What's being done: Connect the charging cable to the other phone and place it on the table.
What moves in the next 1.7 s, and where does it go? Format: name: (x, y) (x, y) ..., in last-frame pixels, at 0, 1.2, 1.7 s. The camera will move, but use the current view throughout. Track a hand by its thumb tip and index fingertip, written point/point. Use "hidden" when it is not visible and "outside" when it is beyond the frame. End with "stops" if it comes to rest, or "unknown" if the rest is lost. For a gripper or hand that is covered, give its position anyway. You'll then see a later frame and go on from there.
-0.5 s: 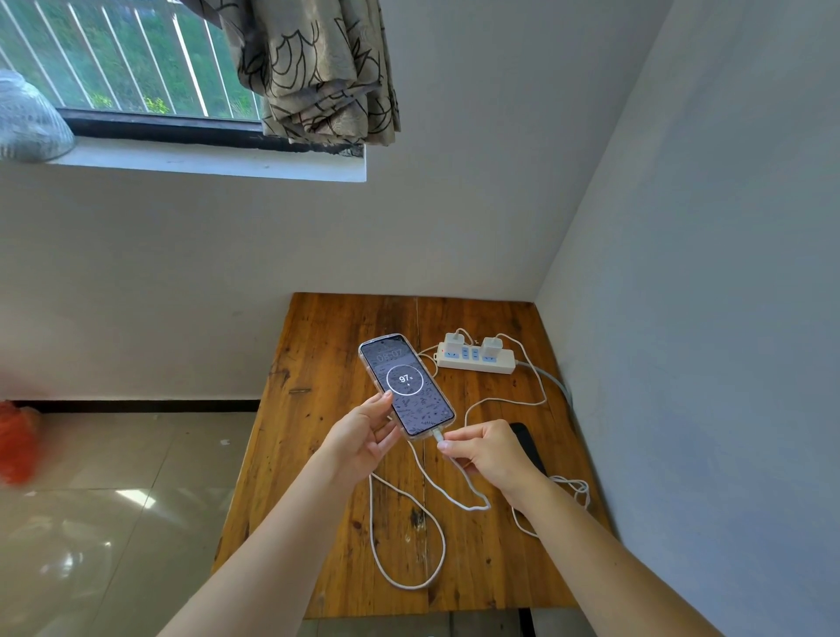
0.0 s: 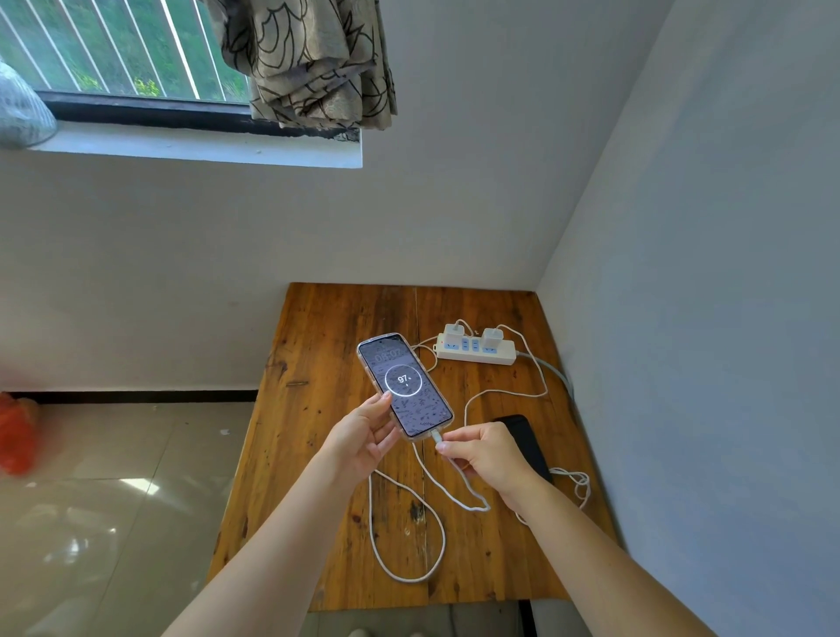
phone with lit purple screen: (404, 384) (411, 421) (409, 423)
white charging cable: (442, 529) (443, 536) (443, 510)
left hand: (393, 400)/(398, 394) (398, 451)/(395, 450) (373, 466)/(374, 464)
right hand: (438, 441)/(433, 439) (434, 483)/(433, 482) (441, 441)/(436, 437)

